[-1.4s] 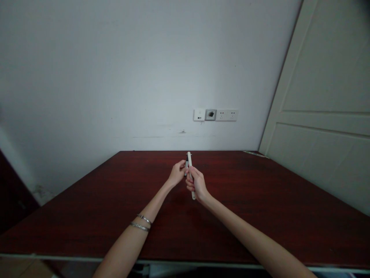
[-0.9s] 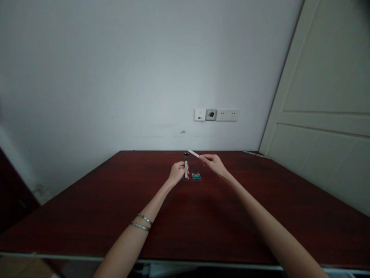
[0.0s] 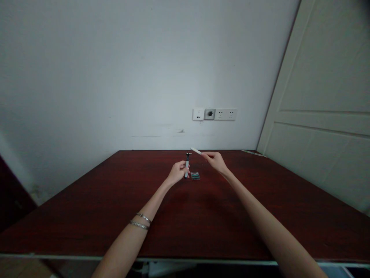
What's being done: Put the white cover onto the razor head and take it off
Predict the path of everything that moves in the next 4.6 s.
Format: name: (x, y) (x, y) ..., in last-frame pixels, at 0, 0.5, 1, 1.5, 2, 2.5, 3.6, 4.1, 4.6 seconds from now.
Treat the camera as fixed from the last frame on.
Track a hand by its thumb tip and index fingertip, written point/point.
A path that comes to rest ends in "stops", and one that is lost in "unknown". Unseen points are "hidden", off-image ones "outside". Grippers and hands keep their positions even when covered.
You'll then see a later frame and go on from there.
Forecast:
white toothbrush: (204, 155) (201, 164) (199, 164) (199, 167) (201, 165) (203, 161) (192, 165) (195, 164) (199, 162)
right hand: (202, 154)/(201, 158) (202, 163)/(196, 161) (200, 162)/(194, 161) (201, 164)/(195, 163) (203, 165)/(196, 163) (204, 162)/(198, 160) (192, 166)/(189, 158) (194, 165)/(192, 158) (200, 164)/(196, 155)

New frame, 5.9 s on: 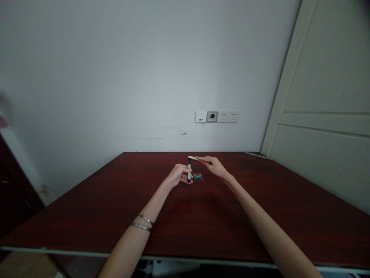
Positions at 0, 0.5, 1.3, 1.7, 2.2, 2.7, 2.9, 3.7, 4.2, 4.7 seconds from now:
white toothbrush: (202, 160) (202, 161) (205, 163) (204, 162) (207, 160) (210, 164) (210, 167) (206, 186) stops
right hand: (203, 161)/(197, 156) (203, 162)/(197, 157) (206, 164)/(200, 160) (205, 164)/(198, 159) (207, 161)/(201, 156) (208, 165)/(206, 164) (209, 168)/(207, 166) (209, 187)/(201, 187) (208, 189)/(199, 189) (204, 173)/(199, 174)

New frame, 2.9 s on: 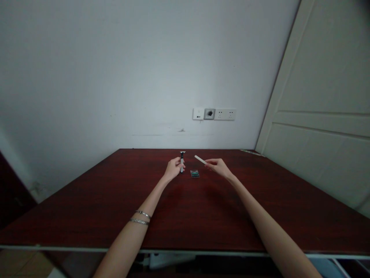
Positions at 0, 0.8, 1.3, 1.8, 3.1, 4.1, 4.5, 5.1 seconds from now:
white toothbrush: (207, 164) (203, 181) stops
green razor cartridge: hidden hidden hidden hidden (195, 169) (192, 168) (193, 167) (193, 160)
right hand: (206, 165)/(203, 163) (205, 182)/(198, 183) (205, 184)/(196, 185) (200, 170)/(196, 171) (197, 168)/(196, 170) (193, 167)/(192, 168) (197, 169)/(194, 166) (197, 160)/(194, 160)

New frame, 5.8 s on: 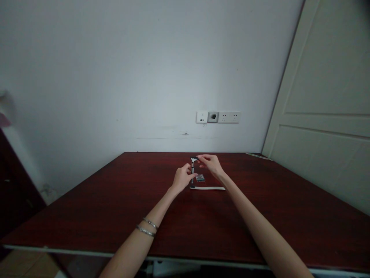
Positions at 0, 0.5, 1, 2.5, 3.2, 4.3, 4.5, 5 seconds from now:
grey and black razor handle: (193, 169) (193, 169) (193, 169) (193, 170) (192, 169) (190, 168) (186, 165) (187, 166)
green razor cartridge: (195, 158) (194, 159) (195, 159) (195, 160) (195, 159) (193, 158) (186, 154) (186, 156)
left hand: (197, 175)/(193, 172) (197, 175)/(192, 173) (197, 175)/(193, 173) (197, 173)/(196, 171) (195, 172)/(193, 171) (194, 171)/(193, 169) (188, 166)/(188, 162) (189, 166)/(191, 166)
right hand: (198, 157)/(197, 158) (197, 157)/(195, 159) (197, 157)/(196, 159) (198, 159)/(196, 161) (197, 159)/(195, 160) (200, 157)/(198, 157) (199, 159)/(198, 162) (188, 173)/(191, 175)

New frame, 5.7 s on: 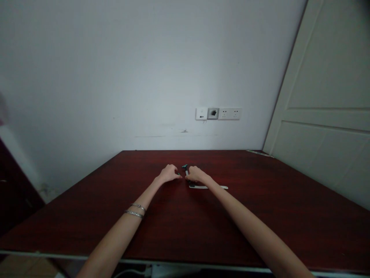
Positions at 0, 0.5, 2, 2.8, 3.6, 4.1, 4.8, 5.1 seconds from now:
left hand: (182, 178)/(178, 174) (181, 177)/(178, 175) (192, 176)/(190, 167) (191, 179)/(190, 173) (190, 177)/(189, 173) (185, 171)/(186, 169) (172, 162)/(174, 163) (177, 164)/(179, 164)
right hand: (187, 178)/(189, 178) (188, 171)/(193, 176) (198, 169)/(197, 170) (200, 171)/(199, 172) (203, 174)/(202, 174) (200, 174)/(198, 175) (186, 176)/(185, 173) (191, 170)/(192, 169)

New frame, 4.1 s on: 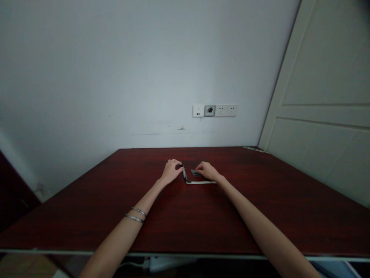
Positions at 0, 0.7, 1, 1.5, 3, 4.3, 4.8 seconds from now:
grey and black razor handle: (184, 173) (181, 167) (187, 163) (230, 162) (242, 164) stops
white toothbrush: (204, 182) (204, 182) (204, 182) (204, 182) (204, 182) (210, 178) (211, 173)
clear razor cartridge tray: (196, 173) (196, 172) (197, 172) (197, 171) (212, 168) (251, 172) (251, 172)
green razor cartridge: hidden (180, 163) (185, 157) (226, 156) (233, 160) stops
left hand: (182, 167)/(183, 166) (169, 159)/(171, 159) (174, 160)/(176, 161) (195, 174)/(195, 167) (213, 175)/(215, 158) (207, 179)/(208, 181) (208, 173)/(209, 175)
right hand: (197, 170)/(195, 171) (183, 172)/(182, 169) (188, 166)/(189, 165) (229, 165)/(230, 167) (216, 176)/(214, 166) (243, 167)/(242, 157) (216, 179)/(217, 179)

